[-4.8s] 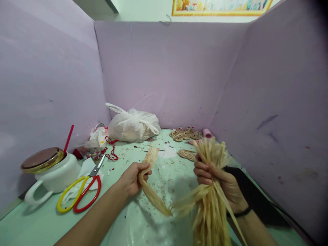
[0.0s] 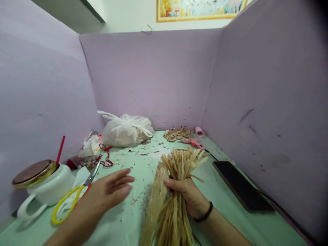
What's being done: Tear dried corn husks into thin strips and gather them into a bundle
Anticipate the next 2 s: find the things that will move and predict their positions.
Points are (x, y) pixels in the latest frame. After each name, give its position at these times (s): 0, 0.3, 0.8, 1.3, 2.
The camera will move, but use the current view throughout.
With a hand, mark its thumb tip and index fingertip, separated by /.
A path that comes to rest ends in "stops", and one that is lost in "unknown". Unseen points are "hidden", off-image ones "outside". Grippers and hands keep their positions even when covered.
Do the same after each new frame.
bundle of thin corn husk strips: (177, 200) (177, 196) (170, 197) (170, 198) (169, 200)
left hand: (135, 188)/(136, 174) (165, 182)/(163, 183) (161, 184)/(160, 185) (161, 186)/(160, 183) (164, 190)/(159, 192)
right hand: (165, 181)/(168, 182) (166, 176)/(171, 182) (157, 186)/(160, 184) (157, 187)/(158, 181) (158, 189)/(157, 180)

